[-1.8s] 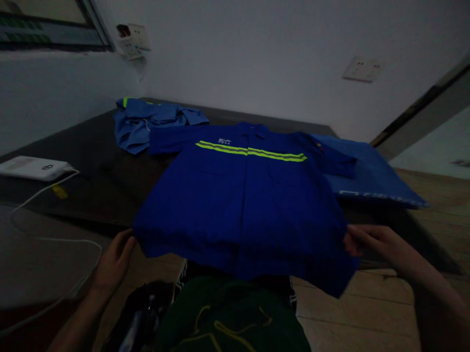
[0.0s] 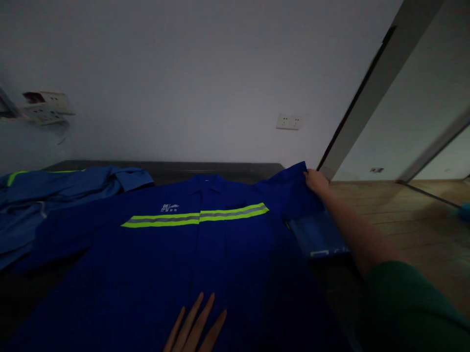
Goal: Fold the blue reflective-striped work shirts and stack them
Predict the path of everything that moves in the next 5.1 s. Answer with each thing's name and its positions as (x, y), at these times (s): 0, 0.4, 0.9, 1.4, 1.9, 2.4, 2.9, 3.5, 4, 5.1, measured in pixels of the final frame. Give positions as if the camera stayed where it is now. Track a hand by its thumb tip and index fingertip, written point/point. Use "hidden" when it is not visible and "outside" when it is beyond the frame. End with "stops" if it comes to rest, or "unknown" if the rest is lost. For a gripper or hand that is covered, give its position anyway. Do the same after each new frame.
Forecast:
dark blue reflective-striped work shirt: (197, 266) (197, 262) (198, 272) (198, 272) (192, 279) (179, 279) (217, 282) (227, 278) (225, 263) (217, 254)
right hand: (305, 174)/(307, 176) (303, 188)/(309, 186) (304, 205)/(306, 195) (182, 229)/(176, 217) (64, 250)/(61, 240) (88, 213)/(94, 213) (207, 191)/(207, 188) (210, 211)/(212, 204) (209, 206)/(211, 206) (222, 190)/(221, 194)

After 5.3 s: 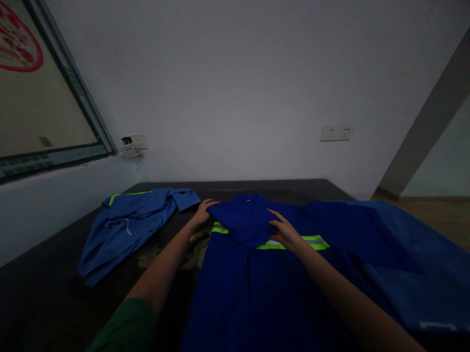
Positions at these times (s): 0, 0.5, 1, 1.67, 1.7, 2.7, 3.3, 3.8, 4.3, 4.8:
dark blue reflective-striped work shirt: (263, 279) (261, 284) (262, 286) (255, 293) (255, 295) (265, 305) stops
left hand: (211, 212)/(217, 205) (225, 201)/(227, 201) (227, 203)/(226, 204) (236, 229)/(234, 220) (236, 230)/(234, 220) (226, 242)/(234, 235) (232, 256)/(239, 255) (236, 252)/(239, 244) (226, 259)/(237, 240) (227, 259)/(239, 244)
right hand: (267, 222)/(267, 210) (275, 234)/(271, 216) (276, 261)/(273, 239) (258, 270)/(250, 257) (257, 271)/(250, 258) (242, 253)/(242, 250) (243, 265)/(242, 257) (250, 255)/(244, 247) (239, 244)/(235, 242) (239, 257)/(238, 249)

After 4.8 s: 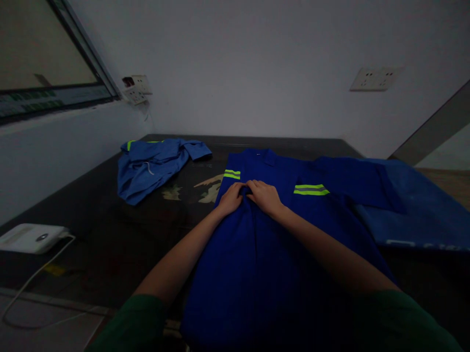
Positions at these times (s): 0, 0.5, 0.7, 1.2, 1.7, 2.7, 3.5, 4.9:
left hand: (238, 196)/(248, 186) (244, 190)/(249, 189) (245, 189)/(248, 190) (248, 191)/(249, 191) (239, 184)/(241, 174) (233, 155)/(235, 152) (243, 185)/(245, 176) (236, 189)/(244, 188)
right hand: (249, 194)/(248, 189) (252, 191)/(249, 191) (252, 194)/(249, 194) (257, 215)/(250, 211) (249, 196)/(250, 194) (253, 197)/(249, 193) stops

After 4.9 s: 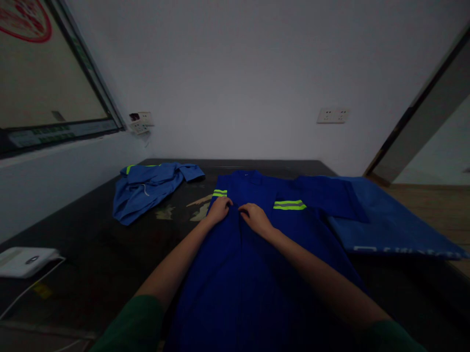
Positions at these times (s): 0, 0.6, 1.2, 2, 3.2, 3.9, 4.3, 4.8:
left hand: (225, 207)/(233, 206) (226, 208)/(232, 206) (235, 207)/(234, 202) (242, 213)/(243, 202) (246, 214)/(247, 203) (231, 182)/(227, 178) (232, 179)/(229, 174) (322, 203)/(327, 197)
right hand: (241, 214)/(237, 211) (230, 210)/(235, 214) (239, 213)/(241, 210) (267, 208)/(266, 201) (267, 190)/(267, 185) (242, 215)/(241, 206) (242, 215)/(242, 206) (274, 233)/(270, 227)

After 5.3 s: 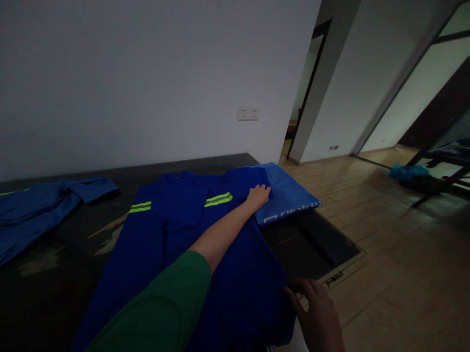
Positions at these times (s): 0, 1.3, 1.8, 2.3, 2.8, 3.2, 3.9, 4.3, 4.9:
dark blue reflective-striped work shirt: (198, 249) (178, 249) (177, 251) (178, 250) (174, 247) (179, 241) (180, 247) (180, 247) (178, 252)
right hand: (286, 286)/(289, 286) outside outside outside outside (200, 182)/(201, 181) (198, 181)/(196, 179) (175, 215)/(168, 226) (172, 214)/(169, 219)

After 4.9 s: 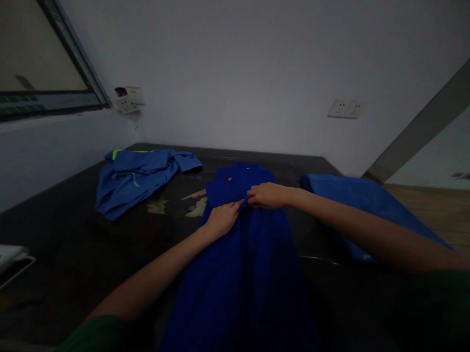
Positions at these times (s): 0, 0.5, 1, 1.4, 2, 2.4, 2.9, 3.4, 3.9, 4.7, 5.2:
left hand: (238, 212)/(244, 202) (229, 226)/(243, 212) (239, 235)/(240, 219) (237, 225)/(244, 218) (242, 228)/(244, 228) (243, 228)/(246, 229) (251, 233)/(251, 227) (250, 239)/(253, 219) (250, 238)/(254, 219) (251, 232)/(252, 218) (252, 231)/(251, 220)
right hand: (255, 206)/(252, 210) (245, 207)/(242, 208) (247, 209)/(243, 208) (250, 203)/(246, 203) (245, 206)/(240, 206) (242, 211)/(237, 205) (261, 195)/(263, 188) (256, 187)/(262, 181) (252, 206)/(251, 207) (248, 206)/(245, 204) (261, 196)/(258, 188)

